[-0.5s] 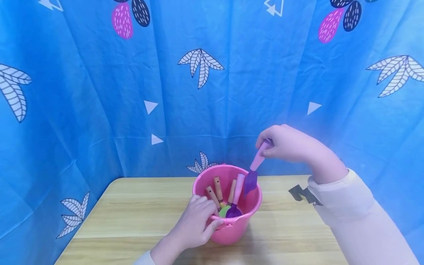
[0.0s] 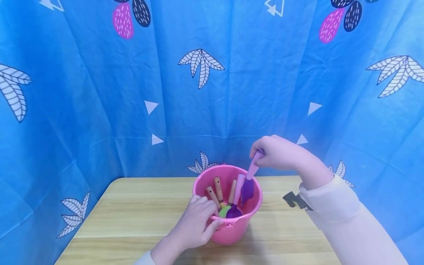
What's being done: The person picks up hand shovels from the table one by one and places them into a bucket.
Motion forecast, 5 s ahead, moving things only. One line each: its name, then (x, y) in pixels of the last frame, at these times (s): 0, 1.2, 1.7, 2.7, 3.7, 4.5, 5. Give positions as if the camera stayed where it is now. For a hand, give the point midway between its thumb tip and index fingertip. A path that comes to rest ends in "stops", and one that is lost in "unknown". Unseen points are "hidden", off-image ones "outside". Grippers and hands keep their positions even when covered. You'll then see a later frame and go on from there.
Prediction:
purple hand shovel with pink handle: (250, 176) (244, 197) (241, 202) (239, 204) (241, 201) stops
right hand: (252, 162) (245, 183) (242, 188) (241, 192) (244, 186) (245, 181) (247, 181)

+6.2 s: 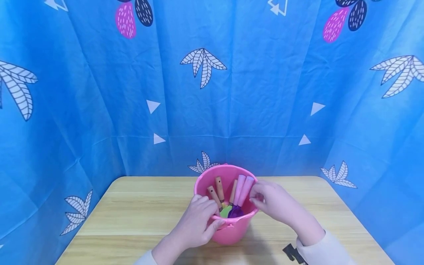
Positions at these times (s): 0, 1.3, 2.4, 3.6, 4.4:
right hand: (249, 203) (238, 217) unknown

